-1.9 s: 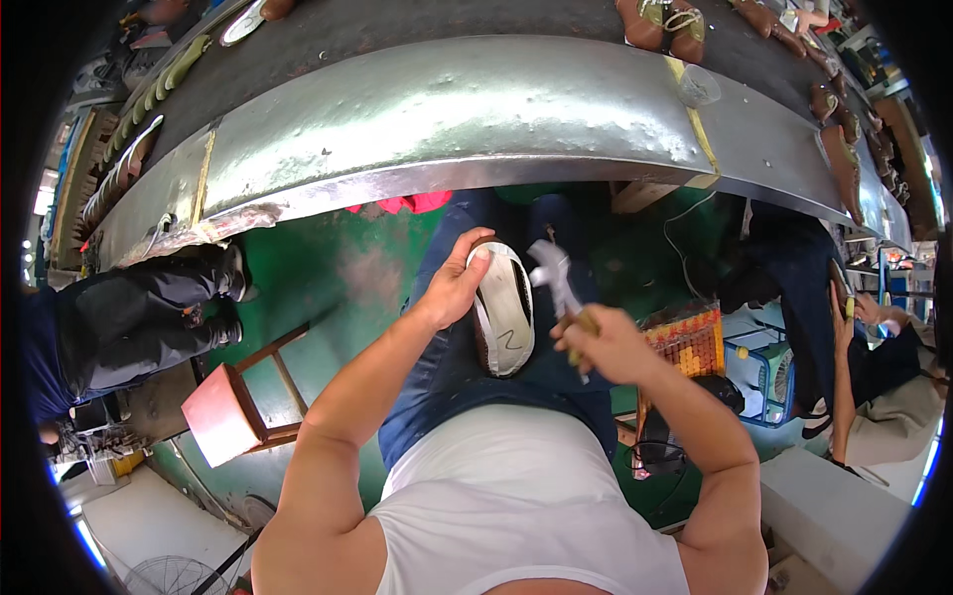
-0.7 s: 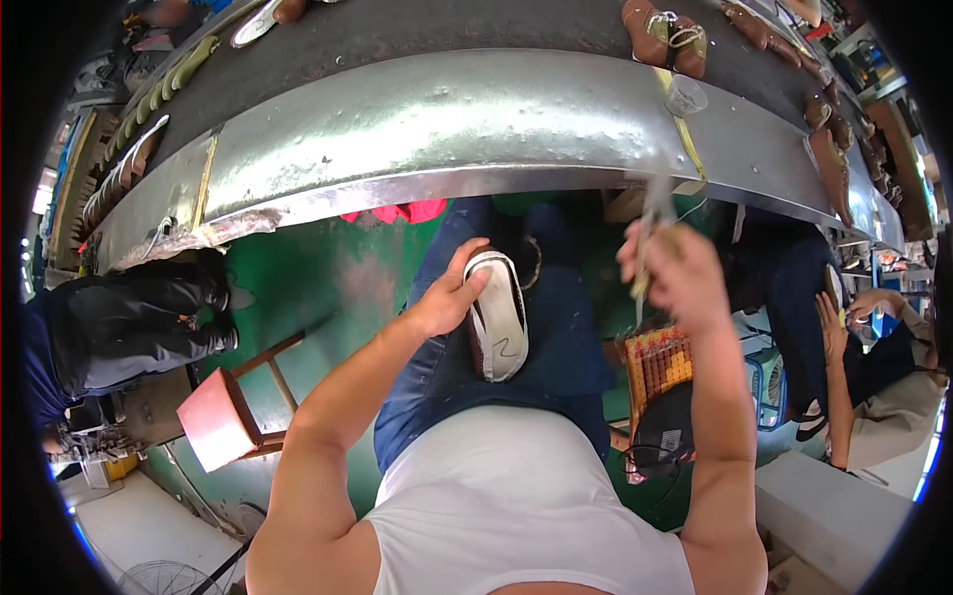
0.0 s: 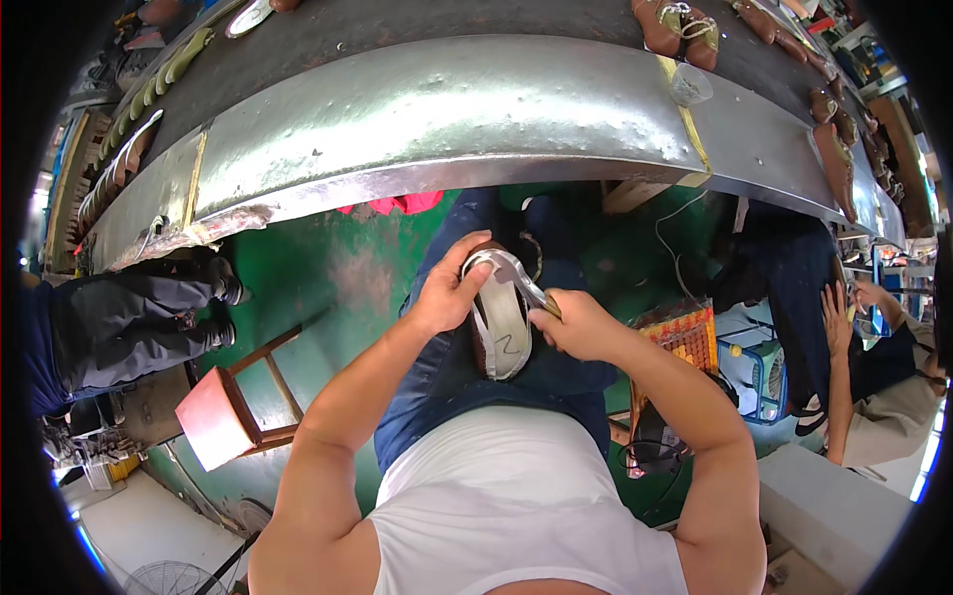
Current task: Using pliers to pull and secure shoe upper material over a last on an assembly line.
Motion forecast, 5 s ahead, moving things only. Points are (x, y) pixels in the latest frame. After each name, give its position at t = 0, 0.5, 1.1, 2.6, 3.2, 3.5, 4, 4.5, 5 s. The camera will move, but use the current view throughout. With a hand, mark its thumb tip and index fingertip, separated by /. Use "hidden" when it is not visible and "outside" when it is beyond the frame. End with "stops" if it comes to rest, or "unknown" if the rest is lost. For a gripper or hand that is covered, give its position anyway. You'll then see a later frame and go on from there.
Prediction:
metal lasting pliers: (530, 292) (543, 299) (555, 276) (550, 304) (556, 294) (548, 294) (595, 308) (554, 329) (540, 318)
brown shoe on last: (500, 314) (502, 311) (498, 306) (528, 302) (528, 299) (522, 308) (508, 278) (516, 318) (513, 318)
left hand: (486, 268)/(489, 239) (489, 264)/(493, 236) (487, 311)/(485, 272) (499, 305)/(494, 281) (519, 328)/(531, 289) (510, 341)/(483, 293) (519, 272)/(505, 213) (493, 314)/(494, 309) (489, 290)/(517, 292)
right hand: (531, 323)/(543, 332) (556, 333)/(568, 331) (519, 311)/(550, 296) (569, 320)/(573, 302) (557, 306)/(572, 305) (556, 316)/(570, 319) (584, 323)/(578, 319) (568, 357)/(563, 331) (556, 340)/(570, 336)

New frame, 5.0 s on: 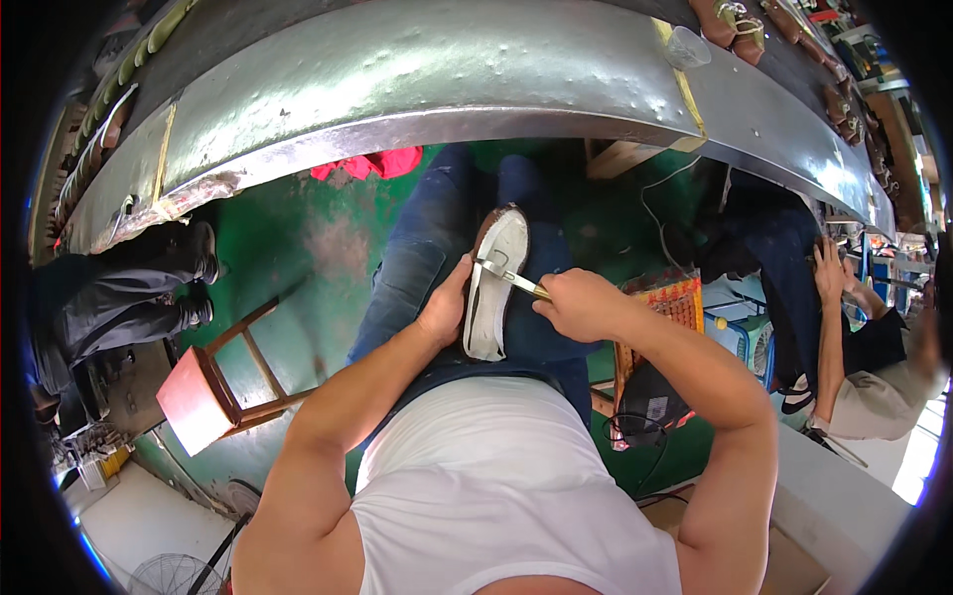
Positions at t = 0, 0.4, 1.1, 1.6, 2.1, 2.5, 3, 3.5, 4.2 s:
metal lasting pliers: (521, 283) (529, 286) (563, 270) (535, 314) (513, 311) (531, 324) (535, 340) (529, 283) (588, 80)
brown shoe on last: (493, 283) (496, 278) (496, 281) (492, 280) (490, 281) (502, 285) (507, 277) (502, 273) outside
left hand: (468, 254)/(498, 256) (491, 253)/(489, 230) (502, 244)/(503, 240) (504, 255)/(505, 252) (502, 253)/(504, 252) (502, 283)/(497, 246) (502, 305)/(480, 252) (496, 325)/(476, 263) outside
right hand: (539, 307)/(553, 302) (532, 317)/(543, 320) (564, 279)/(558, 297) (554, 341)/(559, 332) (534, 332)/(537, 313) (552, 345)/(567, 338) (551, 358)/(562, 353) (544, 303)/(552, 306) (604, 95)/(626, 71)

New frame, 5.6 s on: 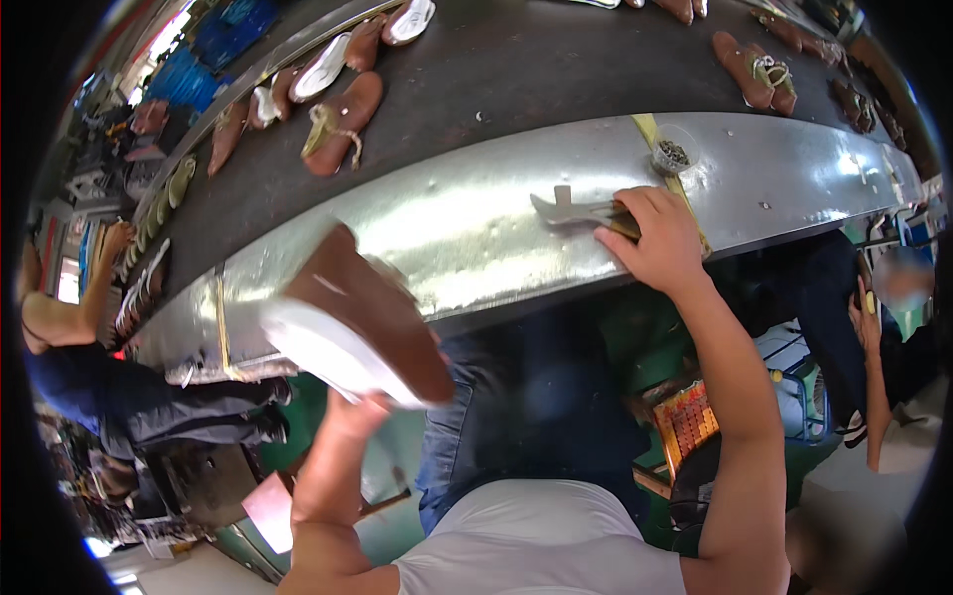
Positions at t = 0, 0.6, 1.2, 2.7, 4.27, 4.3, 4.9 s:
metal lasting pliers: (588, 214) (616, 378) (557, 422) (586, 408) (560, 423) (558, 422) (578, 386)
brown shoe on last: (357, 323) (530, 419) (517, 425) (529, 414) (546, 393) stops
left hand: (383, 406)/(403, 320) (575, 386)/(564, 350) (509, 387)/(513, 352) (534, 370)/(534, 342) (504, 386)/(524, 377) (502, 381)/(523, 374) (538, 402)/(532, 367)
right hand: (606, 231)/(622, 199) (609, 412)/(607, 398) (557, 454)/(546, 444) (588, 442)/(593, 439) (578, 447)/(580, 431) (574, 448)/(577, 434) (593, 406)/(597, 391)

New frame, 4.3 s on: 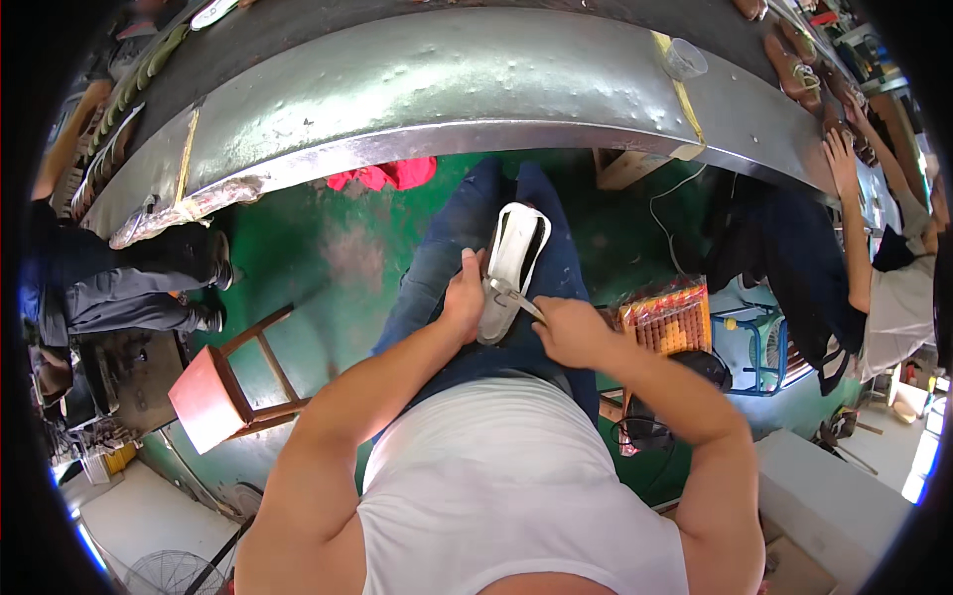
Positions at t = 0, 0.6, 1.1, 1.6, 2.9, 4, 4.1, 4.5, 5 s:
metal lasting pliers: (523, 302) (548, 266) (551, 246) (537, 272) (552, 292) (579, 272) (562, 248) (549, 313) (552, 327)
left hand: (468, 252)/(487, 255) (505, 274)/(504, 236) (509, 286)/(515, 243) (502, 307)/(479, 258) (513, 279)/(503, 284) (527, 258)/(506, 237) (528, 260)/(506, 237) (527, 261)/(512, 249) (530, 274)/(511, 242)
right hand: (537, 332)/(541, 318) (561, 288)/(567, 275) (550, 258)/(562, 265) (546, 286)/(557, 299) (557, 318)/(566, 325) (579, 294)/(573, 300) (568, 268)/(566, 284) (563, 339)/(574, 334) (563, 345)/(577, 341)

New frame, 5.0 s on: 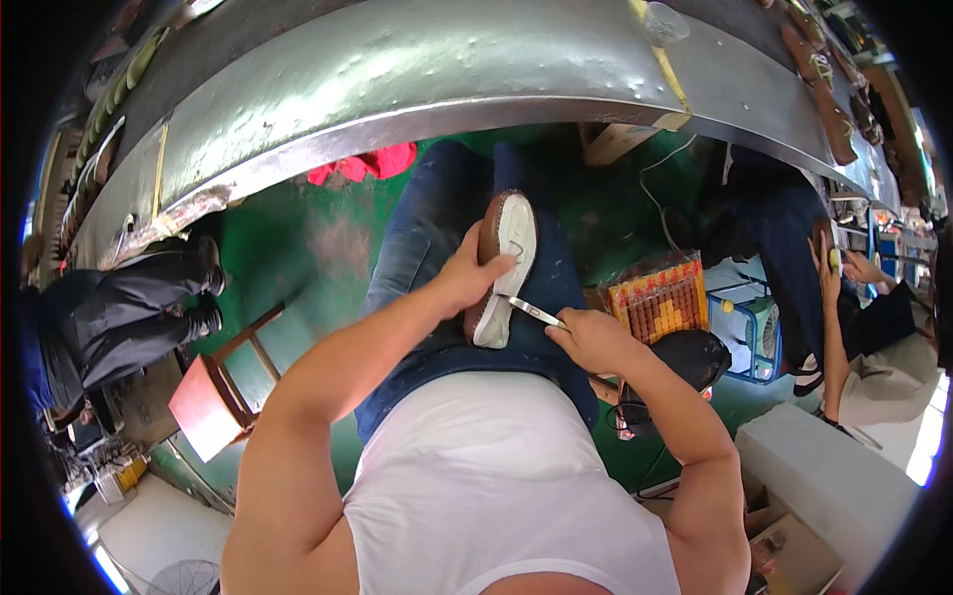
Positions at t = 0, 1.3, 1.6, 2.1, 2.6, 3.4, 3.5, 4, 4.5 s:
metal lasting pliers: (536, 312) (584, 166) (560, 49) (565, 70) (562, 90) (563, 91) (560, 91) (557, 59) (580, 184)
brown shoe on last: (500, 269) (406, 198) outside outside outside outside stops
brown shoe on last: hidden outside outside outside outside outside outside (280, 58) (492, 272)
left hand: (511, 259)/(490, 225) (360, 245)/(400, 190) outside outside outside outside outside (268, 73)/(309, 56) (494, 290)/(464, 236)
right hand: (549, 332)/(564, 326) (590, 201)/(611, 171) (573, 71)/(597, 52) (578, 87)/(599, 59) (585, 107)/(605, 74) (584, 109)/(604, 72) (583, 111)/(603, 73) (577, 79)/(597, 55) (569, 208)/(575, 208)

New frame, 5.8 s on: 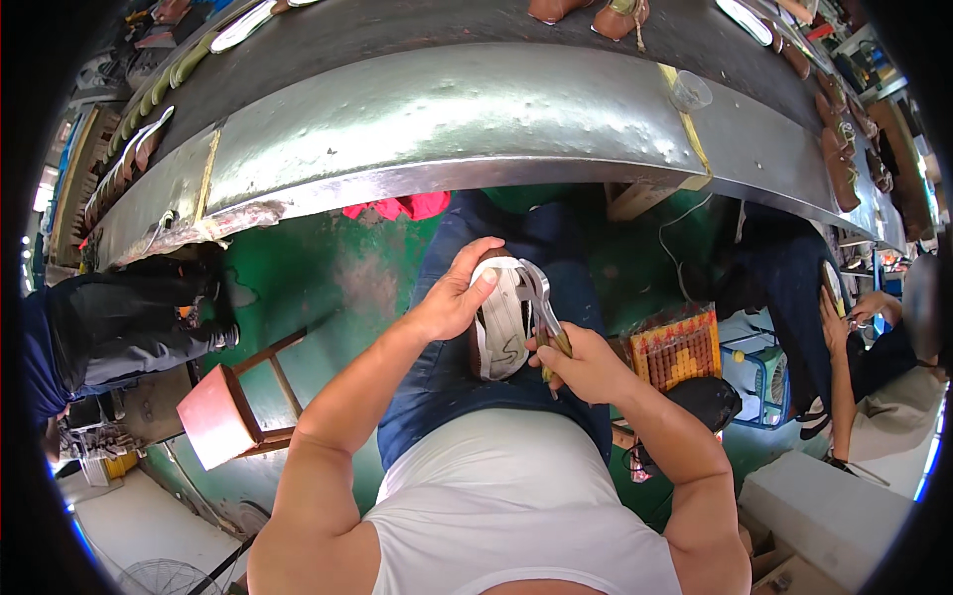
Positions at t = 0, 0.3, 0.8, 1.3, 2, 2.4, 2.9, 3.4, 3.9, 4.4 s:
metal lasting pliers: (546, 318) (548, 318) (552, 304) (535, 295) (561, 278) (561, 332) (558, 342) (541, 350) (571, 323) (572, 308)
brown shoe on last: (499, 315) (500, 317) (506, 315) (502, 314) (505, 310) (518, 314) (536, 310) stops
left hand: (494, 274)/(501, 245) (497, 276)/(499, 244) (500, 271)/(501, 234) (491, 268)/(496, 240) (489, 307)/(492, 253) (490, 345)/(490, 284) (515, 360)/(504, 300) (495, 302)/(502, 294) (525, 329)/(533, 294) (525, 341)/(539, 304)
right hand: (540, 347)/(536, 346) (540, 347)/(535, 343) (549, 329)/(551, 333) (539, 316)/(551, 313) (530, 313)/(554, 301) (543, 337)/(547, 325) (587, 364)/(585, 339) (565, 370)/(564, 359) (587, 343)/(593, 332) (570, 315)/(585, 317)

